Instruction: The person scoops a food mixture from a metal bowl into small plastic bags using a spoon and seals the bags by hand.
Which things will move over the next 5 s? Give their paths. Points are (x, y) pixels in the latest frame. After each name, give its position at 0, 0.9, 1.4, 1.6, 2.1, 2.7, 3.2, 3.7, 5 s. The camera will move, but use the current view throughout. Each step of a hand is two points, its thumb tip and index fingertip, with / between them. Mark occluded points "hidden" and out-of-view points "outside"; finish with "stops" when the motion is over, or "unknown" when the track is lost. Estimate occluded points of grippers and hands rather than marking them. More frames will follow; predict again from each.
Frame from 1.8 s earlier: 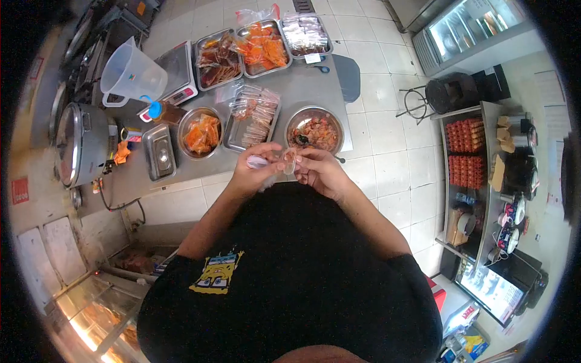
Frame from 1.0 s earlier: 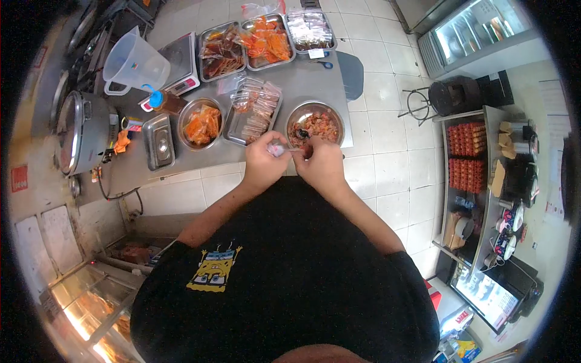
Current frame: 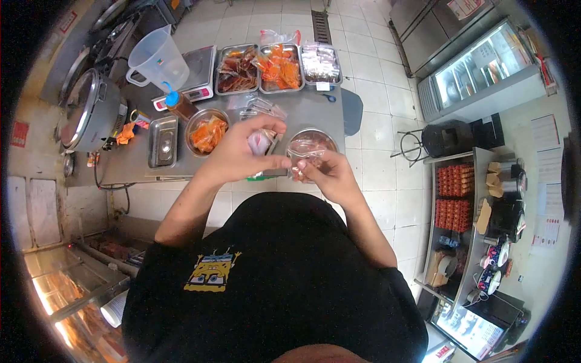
bundle of empty plastic bags: (260, 142) (173, 175) (140, 205) (132, 214) (134, 214) (142, 199) (132, 218) (134, 221) (140, 204)
small clear zip bag: (305, 161) (209, 163) (158, 193) (148, 205) (146, 206) (224, 151) (243, 124) (250, 130) hidden
left hand: (286, 154)/(286, 136) (189, 164)/(189, 157) (145, 192)/(145, 189) (137, 202)/(137, 200) (141, 207)/(140, 203) (152, 193)/(151, 184) (139, 209)/(138, 202) (142, 212)/(141, 205) (154, 202)/(153, 190)
right hand: (299, 168)/(294, 162) (220, 151)/(217, 147) (163, 180)/(162, 176) (153, 191)/(153, 188) (148, 201)/(149, 200) (223, 147)/(223, 146) (239, 130)/(244, 112) (252, 122)/(254, 117) (177, 188)/(181, 188)

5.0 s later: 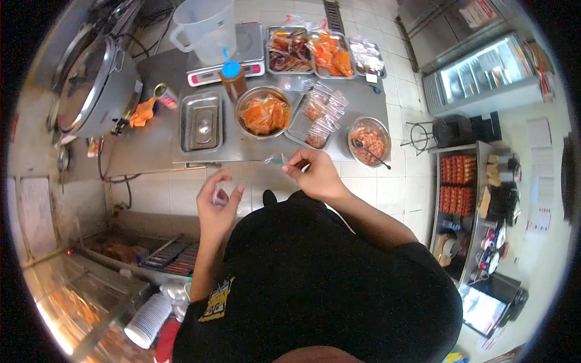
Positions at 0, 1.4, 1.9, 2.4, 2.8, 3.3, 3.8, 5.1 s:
bundle of empty plastic bags: (219, 195) (250, 190) (235, 193) (221, 196) (223, 201) (225, 207) (228, 214) (339, 150)
small clear zip bag: (275, 162) (261, 190) (250, 187) (241, 193) (246, 188) (238, 198) (250, 227) (349, 154)
left hand: (243, 191)/(239, 175) (254, 189)/(250, 184) (236, 180)/(244, 183) (233, 201)/(229, 191) (236, 191)/(233, 183) (238, 200)/(237, 193) (246, 226)/(246, 223) (350, 154)/(348, 154)
right hand: (283, 171)/(287, 171) (268, 187)/(269, 185) (256, 191)/(256, 185) (246, 198)/(251, 199) (246, 189)/(247, 189) (245, 209)/(240, 205) (263, 227)/(261, 225) (380, 154)/(384, 155)

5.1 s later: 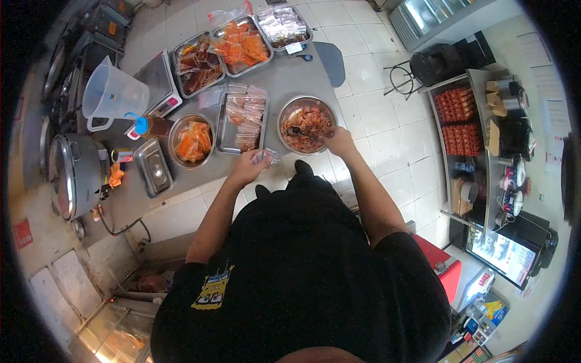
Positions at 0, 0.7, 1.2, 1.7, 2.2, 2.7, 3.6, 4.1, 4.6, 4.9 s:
black long-handled spoon: (309, 135) (305, 143) (315, 138) (305, 143) (320, 133) (327, 127) (336, 117) (334, 117) (334, 107) (339, 105)
bundle of empty plastic bags: (257, 159) (265, 147) (264, 148) (265, 150) (261, 144) (273, 128) (286, 123) (285, 121) (284, 117) (286, 111)
small clear zip bag: (271, 158) (281, 144) (278, 143) (279, 145) (274, 140) (289, 129) (304, 121) (305, 115) (305, 108) (307, 101)
left hand: (270, 159)/(272, 157) (278, 139)/(279, 140) (275, 139)/(277, 140) (275, 143)/(277, 143) (271, 139)/(273, 137) (287, 134)/(287, 131) (304, 119)/(307, 116) (302, 110)/(301, 107) (297, 104)/(300, 103) (300, 98)/(302, 98)
right hand: (321, 137)/(329, 135) (313, 146)/(314, 146) (323, 141)/(321, 141) (314, 144)/(312, 141) (330, 135)/(329, 133) (344, 128)/(338, 125) (357, 118)/(349, 116) (357, 116)/(347, 114) (362, 119)/(353, 108) (367, 122)/(360, 109)

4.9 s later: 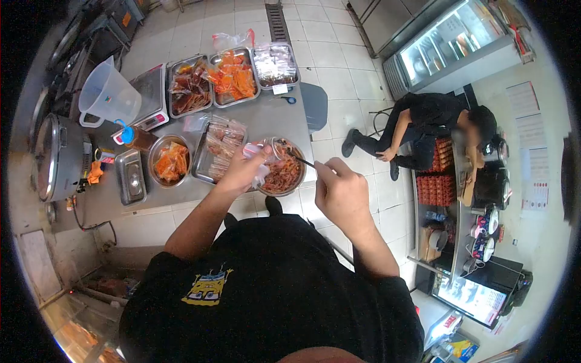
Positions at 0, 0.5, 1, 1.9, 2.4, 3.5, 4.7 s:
black long-handled spoon: (300, 160) (309, 159) (305, 158) (295, 153) (293, 151) (284, 166) (276, 154)
bundle of empty plastic bags: (255, 156) (264, 162) (260, 162) (251, 156) (251, 157) (255, 161) (238, 155)
small clear zip bag: (275, 150) (289, 152) (281, 149) (275, 141) (274, 144) (275, 151) (259, 141)
left hand: (269, 147)/(272, 146) (277, 152)/(282, 147) (275, 154)/(280, 148) (271, 152)/(276, 139) (271, 153)/(276, 138) (271, 162)/(272, 141) (253, 153)/(257, 132)
right hand: (323, 178)/(318, 166) (334, 183)/(331, 169) (332, 184)/(328, 170) (327, 180)/(318, 170) (328, 182)/(320, 166) (315, 187)/(307, 178) (311, 188)/(302, 177)

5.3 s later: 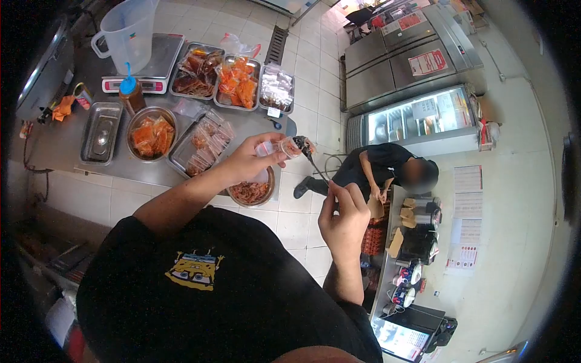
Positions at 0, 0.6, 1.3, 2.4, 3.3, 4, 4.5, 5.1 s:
black long-handled spoon: (314, 164) (252, 189) hidden (254, 192) stops
bundle of empty plastic bags: (264, 151) (219, 154) (260, 189) (239, 213) hidden (304, 209) (298, 212) (218, 219)
small clear zip bag: (289, 148) (239, 147) (276, 188) (261, 219) (284, 206) (314, 228) (309, 227) (254, 219)
left hand: (285, 155)/(288, 140) (236, 156)/(236, 140) (271, 195)/(279, 179) (255, 223)/(255, 217) (278, 202)/(276, 195) (307, 221)/(307, 215) (306, 219)/(302, 216) (242, 213)/(239, 207)
right hand: (334, 195)/(332, 185) (265, 195)/(269, 195) (289, 193)/(283, 189) (265, 218)/(271, 215) (285, 221)/(285, 214) (329, 239)/(325, 233) (322, 231)/(322, 226) (267, 218)/(261, 212)

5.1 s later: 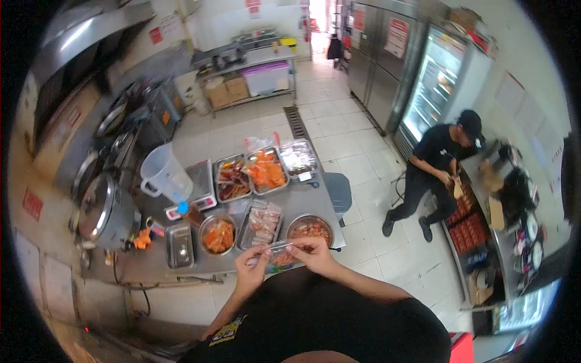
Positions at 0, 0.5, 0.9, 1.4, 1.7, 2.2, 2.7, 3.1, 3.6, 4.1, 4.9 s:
bundle of empty plastic bags: (252, 261) (207, 295) (201, 298) (172, 302) (167, 313) (166, 291) (166, 285) (148, 292) (161, 299) hidden hidden
small clear zip bag: (281, 254) (223, 286) (212, 293) (247, 235) (256, 225) hidden hidden hidden hidden hidden hidden
small clear zip bag: hidden hidden hidden hidden hidden hidden hidden (160, 264) (166, 291) (175, 298) (190, 296)
left hand: (269, 252)/(267, 249) (215, 287)/(213, 285) (207, 291)/(206, 289) (178, 293)/(179, 290) (171, 302)/(172, 300) (164, 289)/(170, 270) (170, 289)/(175, 267) (151, 287)/(147, 279) (163, 295)/(163, 295) (174, 300)/(171, 297) (182, 289)/(187, 288)
right hand: (289, 249)/(286, 247) (232, 283)/(232, 283) (215, 289)/(215, 289) (244, 233)/(247, 229) (256, 220)/(260, 217) (166, 285)/(161, 277) (168, 279)/(164, 276) (162, 271)/(164, 271) (168, 294)/(173, 294) (174, 294)/(174, 292) (185, 288)/(188, 290)

